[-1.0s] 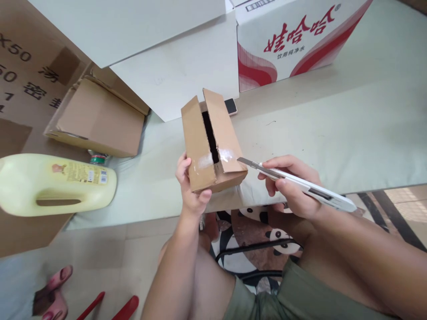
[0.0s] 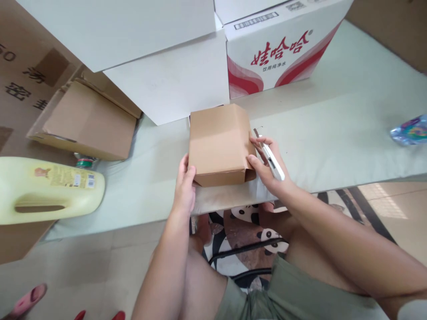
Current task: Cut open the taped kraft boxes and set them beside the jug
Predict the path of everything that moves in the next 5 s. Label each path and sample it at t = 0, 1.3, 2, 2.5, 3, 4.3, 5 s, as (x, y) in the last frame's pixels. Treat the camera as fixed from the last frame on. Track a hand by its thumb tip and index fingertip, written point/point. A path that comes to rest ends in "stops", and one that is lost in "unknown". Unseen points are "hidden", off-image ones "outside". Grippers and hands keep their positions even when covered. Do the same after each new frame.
white utility knife: (270, 158) (257, 184) (259, 164) (268, 159) (258, 154) (302, 148) (280, 156)
small kraft box: (220, 145) (218, 145) (198, 147) (193, 144) (204, 143) (216, 166) (229, 206)
left hand: (192, 164)/(189, 154) (239, 189)/(236, 170) (159, 177)/(166, 165) (177, 173)/(165, 163) (193, 174)/(190, 163) unknown
right hand: (249, 156)/(257, 141) (233, 194)/(234, 175) (244, 157)/(244, 155) (247, 158)/(253, 153) (238, 162)/(250, 146) (277, 143)/(288, 140) (255, 153)/(261, 140)

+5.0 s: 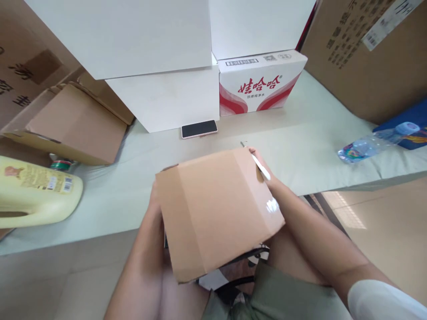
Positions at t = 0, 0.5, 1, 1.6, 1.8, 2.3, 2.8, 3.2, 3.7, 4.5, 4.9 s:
white utility knife: (261, 166) (263, 164) (265, 161) (258, 163) (272, 157) (385, 185) (352, 83) (258, 113) (47, 158) (159, 210) (229, 192)
small kraft box: (217, 212) (209, 196) (201, 182) (200, 170) (193, 161) (289, 134) (302, 69) stops
small kraft box: (70, 126) (70, 126) (70, 126) (70, 126) (70, 126) (70, 126) (70, 126) (70, 126) (63, 138) (163, 179) (204, 178)

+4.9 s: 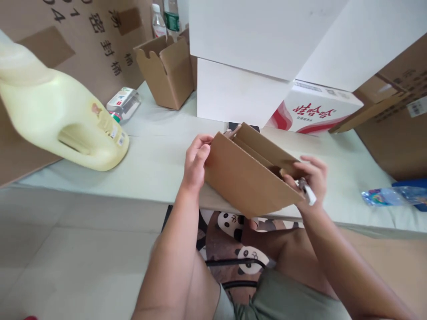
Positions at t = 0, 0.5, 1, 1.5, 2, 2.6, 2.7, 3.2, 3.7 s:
white utility knife: (307, 191) (314, 196) (287, 184) (324, 183) (312, 185) (350, 201) (345, 203) (326, 203) (319, 176)
small kraft box: (254, 173) (247, 175) (227, 148) (259, 149) (257, 160) (255, 156) (255, 155) (257, 156) (250, 152)
left hand: (206, 143)/(213, 142) (235, 145)/(227, 138) (195, 140)/(199, 137) (241, 160)/(240, 180) (255, 162)/(251, 146) (265, 165)/(264, 155) (266, 164)/(264, 155) (268, 166)/(266, 157) (256, 161)/(251, 149)
right hand: (283, 174)/(295, 165) (300, 190)/(284, 178) (277, 174)/(267, 170) (312, 174)/(298, 156) (297, 177)/(280, 167) (340, 183)/(306, 182) (330, 182)/(301, 182) (308, 183)/(292, 186) (330, 168)/(308, 163)

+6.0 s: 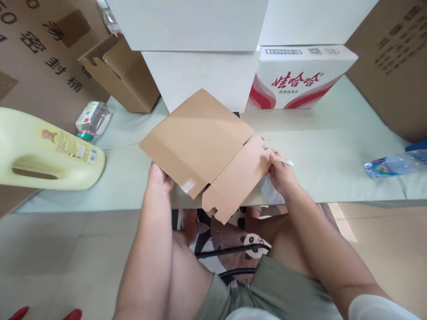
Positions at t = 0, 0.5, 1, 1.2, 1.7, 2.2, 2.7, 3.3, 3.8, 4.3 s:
white utility knife: (283, 161) (343, 125) outside (369, 89) (157, 106) (123, 83) (222, 171) (262, 159) (271, 171) (276, 178)
small kraft box: (207, 153) (268, 113) (352, 58) stops
small kraft box: (123, 76) (123, 76) (123, 76) (123, 76) (123, 76) (131, 85) (190, 169) (214, 164) (212, 166) (208, 135)
left hand: (171, 149)/(174, 150) (208, 175)/(207, 167) (208, 167)/(207, 162) (204, 162)/(205, 159) (175, 160)/(181, 157) (161, 159)/(166, 158) (80, 165)/(101, 152) (149, 163)/(178, 155) (169, 152)/(176, 151) (158, 145)/(170, 147)

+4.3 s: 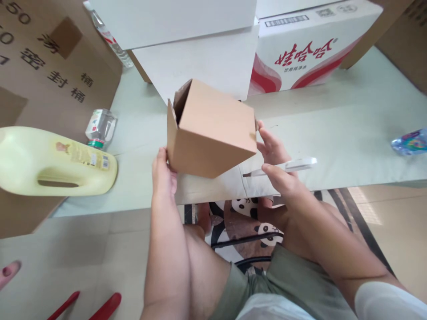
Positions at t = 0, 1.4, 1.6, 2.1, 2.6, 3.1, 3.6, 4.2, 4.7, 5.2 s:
white utility knife: (286, 167) (282, 184) (275, 187) (290, 186) (299, 180) (278, 189) (321, 187) (269, 158) (271, 156) (303, 155)
small kraft box: (210, 129) (227, 143) (226, 142) (226, 142) (227, 141) (226, 141) (226, 141) (212, 137) (222, 140) (217, 152)
left hand: (160, 145)/(173, 145) (222, 159)/(227, 148) (220, 159)/(225, 149) (218, 158)/(223, 149) (220, 158)/(226, 147) (220, 159)/(226, 148) (214, 158)/(220, 146) (180, 152)/(173, 150) (189, 151)/(181, 145) unknown
right hand: (262, 167)/(256, 131) (253, 171)/(249, 172) (251, 175)/(244, 175) (259, 170)/(252, 173) (258, 162)/(251, 162) (249, 166)/(244, 173) (282, 163)/(269, 166) (246, 162)/(257, 151) (248, 156)/(267, 144) (276, 144)/(284, 143)

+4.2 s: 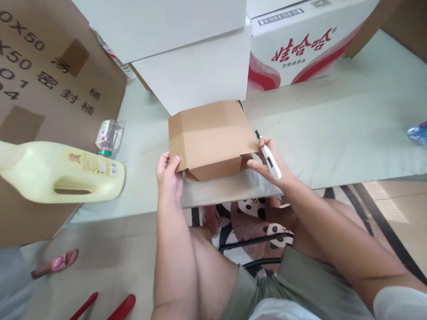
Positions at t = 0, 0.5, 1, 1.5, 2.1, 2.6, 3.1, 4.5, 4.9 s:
white utility knife: (269, 157) (272, 154) (304, 152) (285, 154) (320, 152) hidden hidden (120, 92) (107, 59)
small kraft box: (212, 140) (222, 141) (217, 154) (213, 159) (212, 147) hidden outside hidden hidden
small kraft box: (139, 75) (139, 75) (139, 75) (139, 75) (139, 75) (139, 75) (139, 75) (139, 75) (131, 70)
left hand: (180, 156)/(174, 154) (189, 155)/(182, 149) unknown
right hand: (246, 162)/(257, 150) (248, 156)/(267, 143) (276, 142)/(284, 141) (263, 147)/(273, 144) (282, 139)/(281, 145) outside unknown

